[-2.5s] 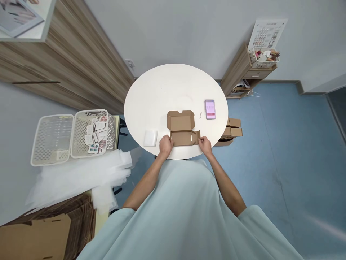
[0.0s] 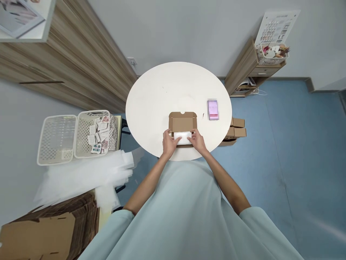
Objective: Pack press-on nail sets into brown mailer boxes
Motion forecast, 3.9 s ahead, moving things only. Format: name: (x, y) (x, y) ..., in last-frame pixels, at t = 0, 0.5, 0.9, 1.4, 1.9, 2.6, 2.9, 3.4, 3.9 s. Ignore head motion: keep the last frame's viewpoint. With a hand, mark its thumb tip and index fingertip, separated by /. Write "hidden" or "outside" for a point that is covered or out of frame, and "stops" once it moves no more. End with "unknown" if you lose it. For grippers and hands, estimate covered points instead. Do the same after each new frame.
left hand: (180, 137)/(173, 130) (179, 141)/(180, 138) (175, 133)/(175, 130) (173, 126)/(168, 119) (175, 125)/(171, 115) (173, 138)/(175, 130) (174, 143)/(176, 137) (174, 142)/(174, 136) (172, 137)/(173, 135)
right hand: (188, 138)/(189, 132) (189, 141)/(186, 140) (190, 132)/(189, 133) (193, 123)/(193, 119) (193, 121)/(200, 110) (196, 140)/(194, 133) (193, 145)/(192, 139) (195, 142)/(194, 138) (195, 139)/(193, 135)

